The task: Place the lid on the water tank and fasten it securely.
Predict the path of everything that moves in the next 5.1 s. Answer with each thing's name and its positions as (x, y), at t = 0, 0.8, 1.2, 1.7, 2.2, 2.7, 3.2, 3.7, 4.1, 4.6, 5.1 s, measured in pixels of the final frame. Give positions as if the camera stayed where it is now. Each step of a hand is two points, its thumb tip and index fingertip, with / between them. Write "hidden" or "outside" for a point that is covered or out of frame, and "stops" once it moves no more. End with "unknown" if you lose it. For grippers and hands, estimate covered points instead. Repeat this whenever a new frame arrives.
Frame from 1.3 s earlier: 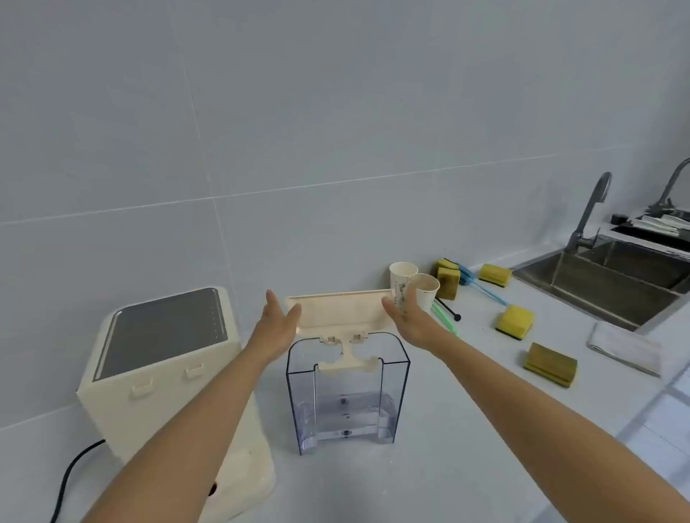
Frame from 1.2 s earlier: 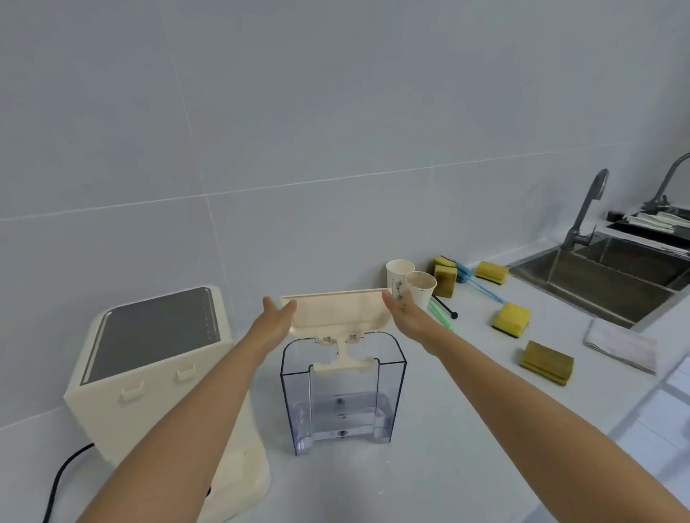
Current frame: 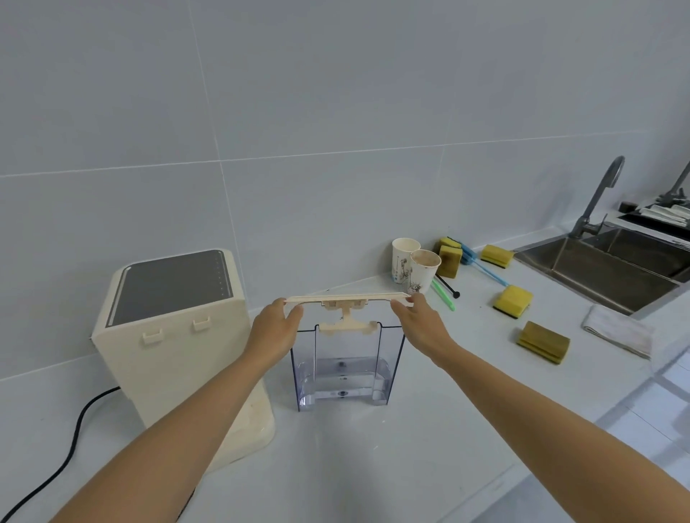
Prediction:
clear plastic water tank: (345, 366) (345, 366) (346, 366) (348, 371) (339, 408) (334, 406) (334, 406) (336, 388) stops
cream water tank lid: (345, 299) (345, 313) (343, 313) (345, 317) (340, 332) (345, 328) (343, 334) (332, 329) stops
left hand: (298, 301)/(293, 299) (308, 347)/(280, 318) (330, 342)/(285, 337) (337, 308)/(285, 333) (342, 321)/(335, 304) (383, 339)/(350, 308) (364, 360)/(330, 330) (319, 363)/(301, 323) (304, 358)/(292, 323) (309, 379)/(287, 326) (309, 374)/(285, 329)
right hand: (394, 299)/(405, 294) (393, 320)/(405, 315) (368, 290)/(387, 283) (367, 311)/(381, 319) (346, 352)/(369, 360) (358, 289)/(364, 281) (331, 296)/(326, 289) (346, 307)/(358, 300) (358, 318)/(370, 311) (358, 362)/(385, 306) (352, 376)/(364, 328)

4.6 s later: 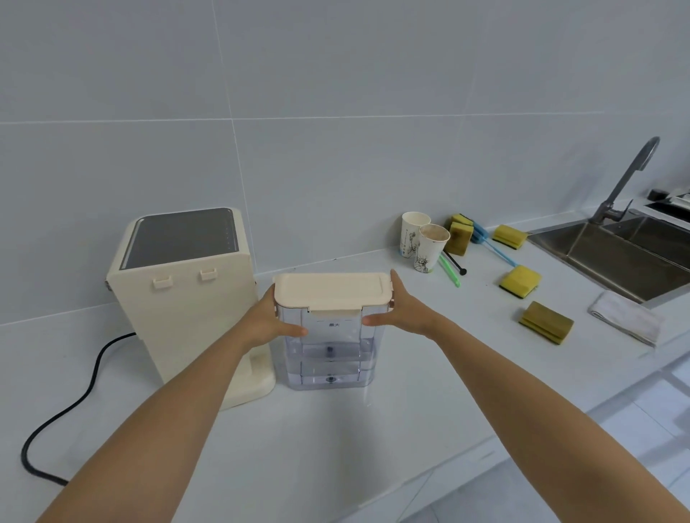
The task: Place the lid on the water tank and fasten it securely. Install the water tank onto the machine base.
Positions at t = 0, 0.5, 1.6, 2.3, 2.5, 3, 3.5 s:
clear plastic water tank: (332, 347) (331, 348) (257, 337) (195, 335) (194, 336) (195, 345) (197, 346)
cream water tank lid: (333, 291) (333, 290) (249, 264) (186, 262) (186, 264) (188, 276) (189, 278)
left hand: (308, 334)/(290, 284) (308, 330)/(288, 288) (222, 318)/(201, 279) (152, 320)/(139, 280) (151, 321)/(142, 282) (152, 333)/(145, 289) (155, 335)/(143, 290)
right hand: (355, 321)/(387, 272) (350, 335)/(365, 293) (285, 309)/(297, 269) (220, 311)/(234, 271) (219, 313)/(233, 273) (220, 324)/(233, 287) (220, 327)/(237, 286)

